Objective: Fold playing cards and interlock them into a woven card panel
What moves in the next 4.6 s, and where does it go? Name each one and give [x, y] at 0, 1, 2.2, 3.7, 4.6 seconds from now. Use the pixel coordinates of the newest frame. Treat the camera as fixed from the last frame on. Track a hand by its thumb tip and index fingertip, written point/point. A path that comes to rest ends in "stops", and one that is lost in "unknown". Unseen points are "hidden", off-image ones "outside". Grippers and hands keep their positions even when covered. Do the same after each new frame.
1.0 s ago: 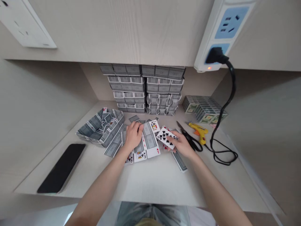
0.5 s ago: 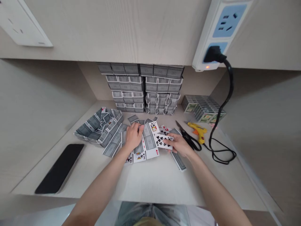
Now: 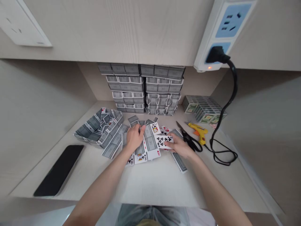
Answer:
right hand: [163, 142]/[167, 140] [165, 144]/[168, 142] [164, 144]/[165, 141] [159, 141]/[163, 145] [157, 142]/[160, 146]

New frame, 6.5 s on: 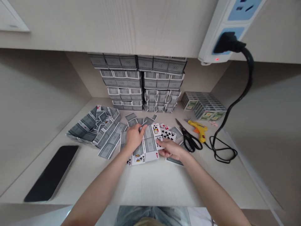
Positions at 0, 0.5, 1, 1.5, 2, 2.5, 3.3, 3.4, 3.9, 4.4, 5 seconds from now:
woven playing card panel: [145, 145] [146, 144] [147, 133] [149, 122] [149, 116] [157, 125] [155, 119] [155, 120] [151, 116] [152, 114] [154, 115]
ten of clubs card: [159, 143] [162, 127] [142, 112] [133, 113] [133, 108] [143, 110] [136, 128] [137, 128] [133, 125] [134, 126] [136, 128]
nine of clubs card: [169, 135] [170, 135] [171, 135] [171, 136] [167, 137] [160, 153] [169, 134] [168, 135] [163, 139] [162, 141] [162, 145]
left hand: [146, 127]/[142, 129] [145, 128]/[142, 127] [135, 124]/[135, 120] [135, 125]/[134, 118] [136, 124]/[136, 117] [140, 123]/[141, 119] [148, 136]/[149, 126] [148, 135]/[149, 126] [145, 129]/[144, 121] [147, 130]/[147, 122] [150, 133]/[147, 121]
right hand: [155, 141]/[158, 147] [171, 128]/[168, 135] [168, 137]/[170, 131] [169, 132]/[172, 136] [167, 132]/[165, 131] [161, 148]/[156, 149] [171, 131]/[168, 132] [170, 132]/[168, 133] [163, 137]/[163, 133] [161, 138]/[160, 136] [160, 140]/[160, 142]

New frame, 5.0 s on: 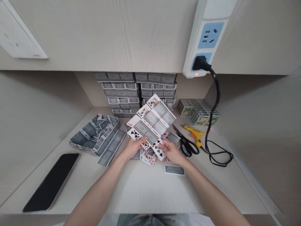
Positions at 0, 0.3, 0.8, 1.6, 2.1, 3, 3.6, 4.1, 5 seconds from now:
woven playing card panel: [151, 122] [156, 125] [149, 123] [147, 130] [148, 131] [139, 124] [142, 131] [148, 137] [150, 137]
ten of clubs card: [135, 134] [137, 135] [136, 140] [142, 149] [143, 150] [140, 143] [136, 149] [138, 154] [139, 154]
nine of clubs card: [159, 149] [159, 152] [163, 144] [167, 143] [166, 143] [159, 129] [159, 141] [162, 153] [163, 152]
eight of clubs card: [165, 156] [165, 156] [165, 156] [165, 156] [165, 156] [163, 152] [169, 137] [169, 143] [169, 139]
left hand: [147, 138]/[145, 128] [149, 140]/[148, 130] [134, 133]/[137, 126] [143, 140]/[142, 132] [145, 141]/[145, 133] [136, 131]/[136, 125] [136, 133]/[137, 128] [140, 137]/[140, 134] [143, 137]/[142, 135]
right hand: [158, 145]/[158, 148] [157, 145]/[158, 149] [160, 143]/[159, 144] [165, 141]/[165, 141] [163, 143]/[165, 140] [162, 161]/[162, 146] [171, 134]/[171, 135] [168, 136]/[166, 135] [168, 138]/[169, 140]

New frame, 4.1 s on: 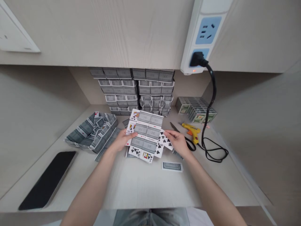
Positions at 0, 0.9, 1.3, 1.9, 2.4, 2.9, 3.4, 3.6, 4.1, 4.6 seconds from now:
woven playing card panel: [145, 134] [147, 134] [149, 136] [150, 137] [136, 121] [143, 131] [144, 134] [144, 132] [140, 130] [142, 133]
ten of clubs card: [135, 151] [136, 152] [137, 153] [138, 154] [135, 141] [133, 149] [133, 150] [132, 149] stops
nine of clubs card: [159, 150] [160, 148] [162, 150] [162, 152] [156, 131] [155, 148] [155, 150] [154, 148] [152, 145] [152, 149]
eight of clubs card: [166, 139] [166, 136] [165, 137] [165, 138] [154, 117] [158, 133] [159, 136] [159, 134] [156, 132] [157, 136]
seven of clubs card: hidden hidden hidden hidden [163, 141] [164, 141] [165, 141] [164, 142] [162, 139] [168, 129]
left hand: [137, 134]/[138, 131] [140, 135]/[140, 132] [141, 136]/[140, 133] [142, 137]/[142, 134] [131, 128]/[131, 121] [134, 131]/[135, 124] [135, 132]/[136, 125] [134, 131]/[135, 125] [132, 130]/[132, 124] [133, 131]/[134, 126]
right hand: [165, 133]/[163, 133] [165, 135]/[166, 137] [164, 136]/[164, 140] [162, 137]/[163, 140] [160, 147]/[162, 135] [161, 147]/[163, 137] [161, 146]/[163, 137] [160, 147]/[163, 139] [159, 146]/[163, 136] [166, 134]/[173, 126]

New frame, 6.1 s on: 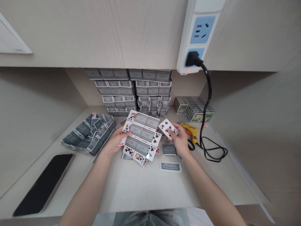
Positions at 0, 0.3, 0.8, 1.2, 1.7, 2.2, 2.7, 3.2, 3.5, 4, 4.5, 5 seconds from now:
woven playing card panel: [142, 136] [142, 136] [142, 137] [142, 138] [144, 140] [140, 154] [141, 153] [141, 154] [141, 154] [143, 156] stops
ten of clubs card: [128, 152] [129, 152] [127, 153] [127, 154] [129, 156] [132, 179] [134, 176] [132, 177] [133, 178] [135, 180] stops
nine of clubs card: [151, 153] [152, 154] [150, 155] [150, 157] [153, 158] [159, 166] [159, 162] [158, 165] [159, 166] [161, 167] stops
eight of clubs card: [156, 139] [157, 140] [156, 141] [156, 144] [158, 145] [158, 150] [158, 147] [158, 149] [158, 150] [160, 151] stops
seven of clubs card: [168, 129] [166, 131] [164, 133] [165, 134] [166, 134] [162, 136] [161, 135] [161, 135] [161, 136] [161, 138] stops
left hand: [132, 133]/[133, 127] [133, 134]/[134, 128] [133, 134]/[134, 128] [134, 135]/[134, 129] [136, 137]/[136, 133] [130, 136]/[133, 136] [135, 136]/[134, 136] [134, 136]/[135, 135] [135, 137]/[135, 135] [138, 138]/[137, 137] stops
right hand: [169, 129]/[171, 125] [166, 131]/[167, 126] [167, 132]/[165, 128] [167, 133]/[165, 129] [168, 132]/[166, 129] [163, 134]/[164, 131] [162, 136]/[163, 139] [163, 136]/[164, 138] [162, 136]/[164, 139] [159, 138]/[162, 142] [160, 139]/[160, 141] [161, 140]/[160, 140]

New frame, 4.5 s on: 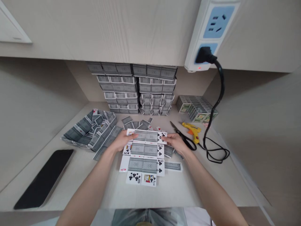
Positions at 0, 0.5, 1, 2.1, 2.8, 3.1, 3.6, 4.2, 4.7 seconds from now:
woven playing card panel: [143, 154] [145, 156] [145, 157] [135, 127] [142, 150] [143, 152] [142, 159] [145, 125] [143, 132]
ten of clubs card: [134, 178] [135, 179] [134, 179] [140, 142] [131, 171] [129, 172] [123, 173] [128, 117] [123, 126]
nine of clubs card: [161, 167] [163, 168] [162, 169] [149, 114] [158, 164] [157, 169] [152, 181] [132, 140] [132, 149]
eight of clubs card: [161, 151] [163, 152] [162, 152] [143, 109] [159, 148] [161, 153] [160, 164] [146, 141] [146, 148]
seven of clubs card: [162, 137] [163, 138] [163, 139] [137, 105] [161, 134] [164, 139] [165, 152] [161, 149] [158, 147]
six of clubs card: hidden hidden hidden [154, 143] [164, 130] [168, 127] [156, 145] [159, 137] [170, 127]
left hand: [139, 137]/[138, 136] [140, 137]/[139, 136] [141, 137]/[139, 137] [120, 125]/[123, 123] [135, 131]/[135, 130] [137, 136]/[138, 131] [139, 136]/[140, 134] [124, 125]/[133, 127] [132, 135]/[134, 130]
right hand: [162, 138]/[162, 140] [163, 139]/[162, 139] [161, 140]/[162, 140] [152, 150]/[152, 135] [165, 131]/[163, 133] [172, 128]/[170, 127] [158, 142]/[157, 143] [164, 135]/[163, 134] [173, 127]/[172, 129]

